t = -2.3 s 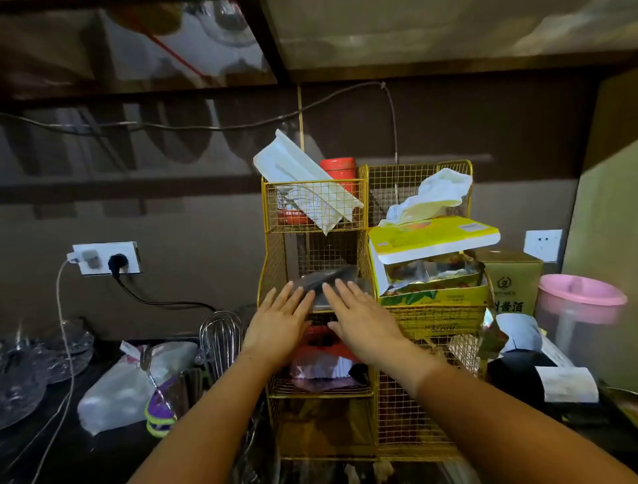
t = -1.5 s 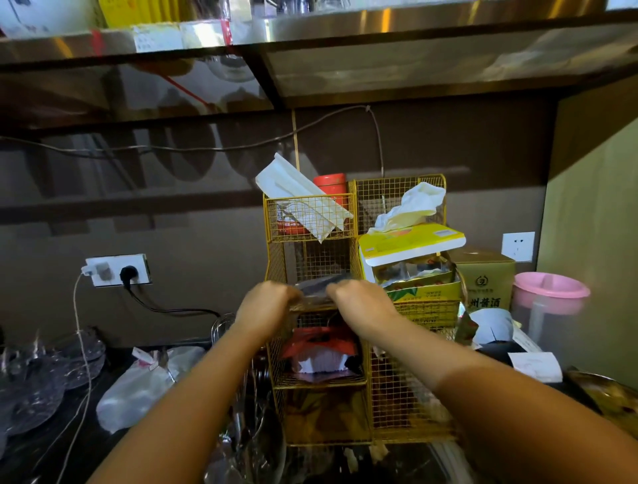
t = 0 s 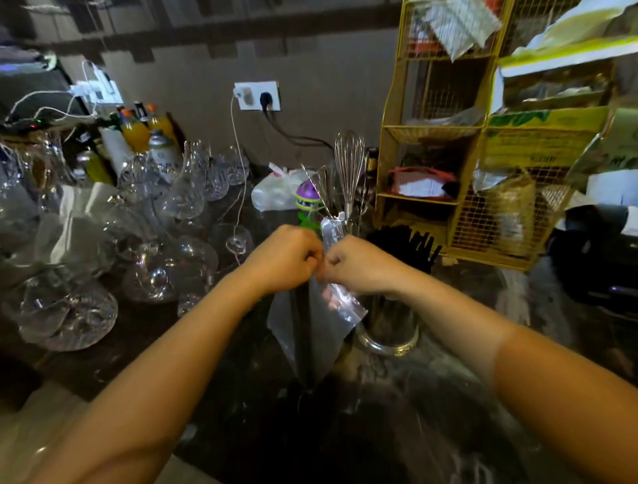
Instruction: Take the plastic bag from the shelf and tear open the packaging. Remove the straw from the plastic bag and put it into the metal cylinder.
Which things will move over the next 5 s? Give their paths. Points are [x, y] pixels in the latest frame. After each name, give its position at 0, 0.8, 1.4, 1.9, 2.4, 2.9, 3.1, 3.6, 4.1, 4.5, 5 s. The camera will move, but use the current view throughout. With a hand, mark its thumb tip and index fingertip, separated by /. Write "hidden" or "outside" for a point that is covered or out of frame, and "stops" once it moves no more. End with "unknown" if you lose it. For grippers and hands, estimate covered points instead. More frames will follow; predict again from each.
clear plastic zip bag: [314, 314] [322, 328] [323, 336] [329, 341] [352, 336] [351, 339] [349, 337] [337, 285] [327, 288] [325, 232] [340, 238]
bundle of black straws: [302, 327] hidden hidden hidden hidden hidden hidden [335, 267] [322, 291] [333, 239] [339, 214]
left hand: [310, 258]/[315, 266] [323, 293]/[320, 318] [330, 284]/[338, 318] [348, 289]/[349, 324] [348, 280]/[342, 309] [347, 286]/[344, 310] [346, 287]/[346, 312] [308, 271]/[298, 283] [281, 246]/[290, 236] [316, 185]/[337, 185] [371, 212]/[392, 203]
right hand: [324, 273]/[328, 290] [317, 306]/[322, 314] [307, 313]/[321, 318] [315, 320]/[327, 320] [325, 289]/[335, 303] [335, 291]/[342, 307] [338, 288]/[347, 307] [360, 276]/[378, 280] [371, 274]/[385, 268] [370, 200]/[328, 236] [355, 219]/[336, 210]

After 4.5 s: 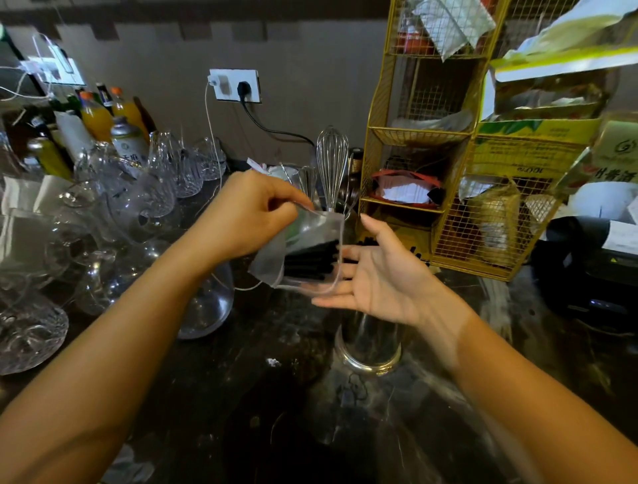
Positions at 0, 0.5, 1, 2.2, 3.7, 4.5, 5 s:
clear plastic zip bag: [302, 253] [322, 246] [344, 173] [425, 166] [242, 218] [273, 360] [294, 354]
bundle of black straws: [311, 261] [318, 234] [325, 207] [383, 184] hidden hidden hidden
left hand: [292, 199]/[317, 198] [354, 238]/[379, 225] [317, 200]/[332, 211] [382, 218]/[393, 180] [240, 219]/[246, 214] [258, 358]/[266, 330] [262, 350]/[263, 325]
right hand: [354, 217]/[306, 253] [336, 241]/[315, 228] [355, 237]/[331, 195] [396, 225]/[393, 199] [324, 228]/[315, 245] [301, 370]/[308, 330] [294, 380]/[307, 342]

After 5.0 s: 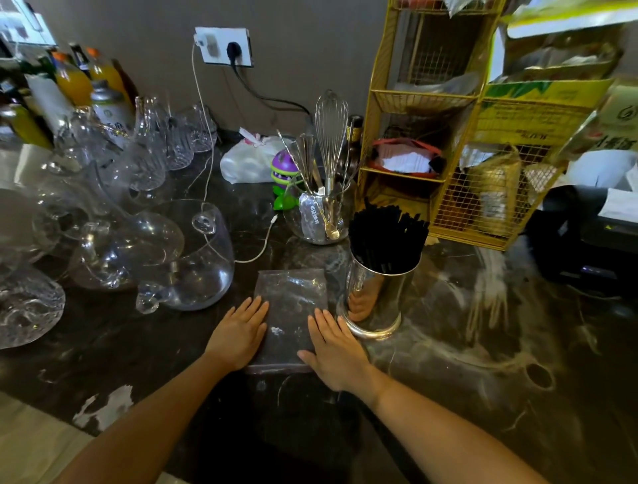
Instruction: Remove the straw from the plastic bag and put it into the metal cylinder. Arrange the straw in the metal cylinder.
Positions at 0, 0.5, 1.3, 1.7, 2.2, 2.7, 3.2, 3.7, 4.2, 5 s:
small bunch of black straws: hidden hidden hidden hidden [403, 190] [430, 164] [470, 71] [405, 77] [404, 131] hidden
left hand: [265, 320]/[264, 296] [290, 289]/[289, 264] [375, 217]/[381, 205] [387, 230]/[389, 221] [402, 193]/[405, 179] [434, 121]/[452, 107] [479, 135]/[496, 141] [396, 53]/[407, 33] [415, 126]/[430, 116] [392, 227]/[394, 220]
right hand: [299, 347]/[310, 311] [292, 290]/[293, 248] [391, 230]/[383, 210] [389, 229]/[384, 226] [400, 193]/[398, 177] [430, 127]/[438, 117] [558, 16]/outside [484, 129]/[493, 124] [429, 128]/[451, 69] [400, 236]/[389, 206]

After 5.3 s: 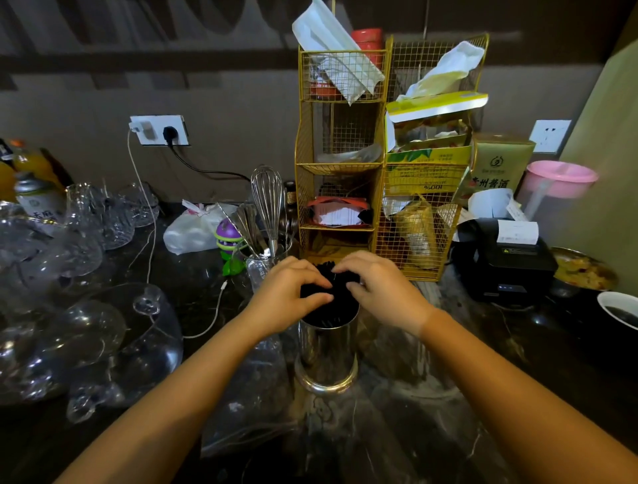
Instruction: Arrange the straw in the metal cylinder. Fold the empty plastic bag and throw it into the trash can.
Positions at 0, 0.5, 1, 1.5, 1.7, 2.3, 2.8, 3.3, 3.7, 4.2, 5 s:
small bunch of black straws: hidden hidden hidden [360, 262] [367, 234] [322, 187] [332, 207] hidden hidden hidden hidden
left hand: [330, 294]/[332, 279] [334, 321]/[339, 297] [343, 301]/[344, 291] [379, 232]/[376, 228] [395, 194]/[392, 170] [321, 175]/[327, 165] [345, 205]/[358, 200] [339, 272]/[346, 285] [343, 288]/[346, 265] [337, 291]/[339, 258] [222, 376]/[216, 330]
right hand: [346, 277]/[327, 260] [331, 329]/[334, 313] [335, 307]/[338, 302] [360, 241]/[355, 236] [377, 203]/[372, 201] [394, 195]/[394, 195] [356, 205]/[367, 168] [324, 255]/[314, 213] [323, 295]/[332, 249] [320, 302]/[334, 261] [226, 362]/[234, 304]

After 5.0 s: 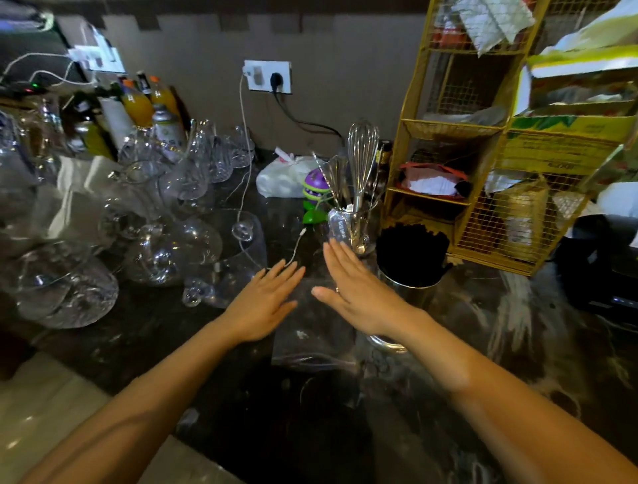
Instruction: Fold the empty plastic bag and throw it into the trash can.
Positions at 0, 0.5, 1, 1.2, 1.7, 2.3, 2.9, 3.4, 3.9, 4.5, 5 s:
clear plastic zip bag: [314, 334] [314, 334] [308, 330] [301, 346] [304, 353] [305, 356] [303, 349] [301, 340] [302, 339] [305, 354] [440, 459]
left hand: [302, 302]/[302, 264] [282, 355]/[289, 318] [276, 355]/[290, 355] [275, 356]/[288, 365] [274, 344]/[278, 356] [287, 357]/[297, 343] [278, 370]/[295, 346] [280, 335]/[279, 344] [280, 337]/[277, 336] [292, 345]/[291, 350] [394, 416]/[396, 410]
right hand: [312, 289]/[323, 242] [360, 363]/[348, 326] [344, 371]/[334, 346] [335, 369]/[338, 371] [334, 338]/[337, 345] [329, 351]/[311, 333] [336, 378]/[319, 353] [320, 337]/[326, 353] [327, 335]/[332, 339] [331, 355]/[330, 356] [456, 443]/[467, 456]

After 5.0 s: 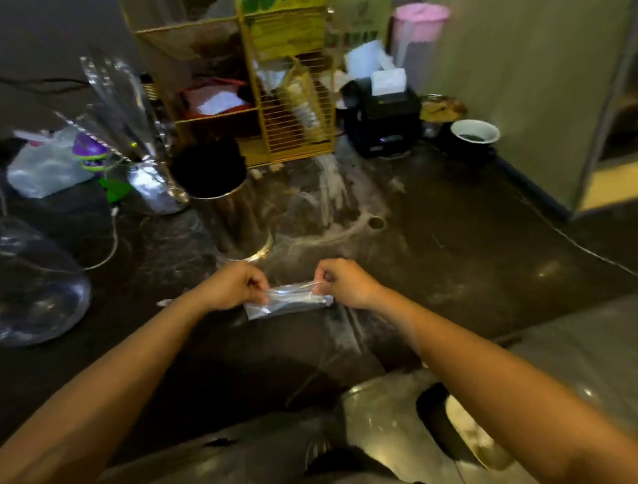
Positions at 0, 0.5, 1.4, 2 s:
clear plastic zip bag: [289, 299] [549, 378] [470, 432] [458, 438]
left hand: [268, 304]/[268, 299] [512, 385]/[510, 377] [460, 417]/[462, 394] [457, 418]/[454, 397]
right hand: [313, 288]/[318, 289] [579, 377]/[579, 377] [485, 434]/[480, 429] [452, 421]/[454, 422]

